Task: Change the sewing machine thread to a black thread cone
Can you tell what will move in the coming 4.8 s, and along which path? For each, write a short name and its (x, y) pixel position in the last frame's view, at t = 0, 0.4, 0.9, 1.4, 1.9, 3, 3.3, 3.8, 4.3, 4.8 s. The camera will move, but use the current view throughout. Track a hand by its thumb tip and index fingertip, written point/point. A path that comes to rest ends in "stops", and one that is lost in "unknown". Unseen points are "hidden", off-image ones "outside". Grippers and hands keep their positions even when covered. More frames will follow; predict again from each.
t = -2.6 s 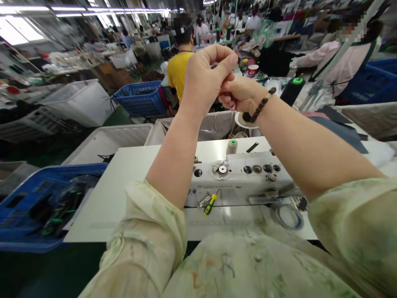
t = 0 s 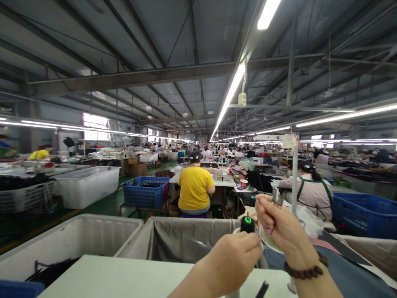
pink-handled thread snips: (275, 203) (248, 207) (216, 200) (230, 203) (296, 293) outside outside outside outside outside
left hand: (259, 254)/(259, 262) (232, 242)/(234, 251) (213, 205)/(214, 213) (231, 200)/(231, 205) outside (274, 171)/(279, 176) outside outside outside outside
right hand: (262, 198)/(257, 197) (243, 197)/(241, 201) (210, 192)/(207, 198) (223, 193)/(220, 198) (273, 279)/(260, 278) outside outside outside outside outside

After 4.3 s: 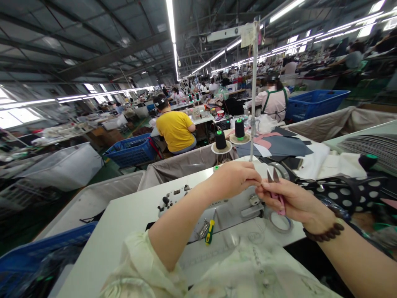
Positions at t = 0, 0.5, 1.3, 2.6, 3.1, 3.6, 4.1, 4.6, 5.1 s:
pink-handled thread snips: (276, 186) (277, 192) (272, 181) hidden hidden (219, 170) (215, 161) (224, 176) (234, 173)
left hand: (260, 184)/(261, 186) (259, 191)/(259, 193) (254, 185)/(252, 189) unknown
right hand: (260, 184)/(259, 196) (260, 189)/(257, 202) (253, 180)/(252, 188) unknown

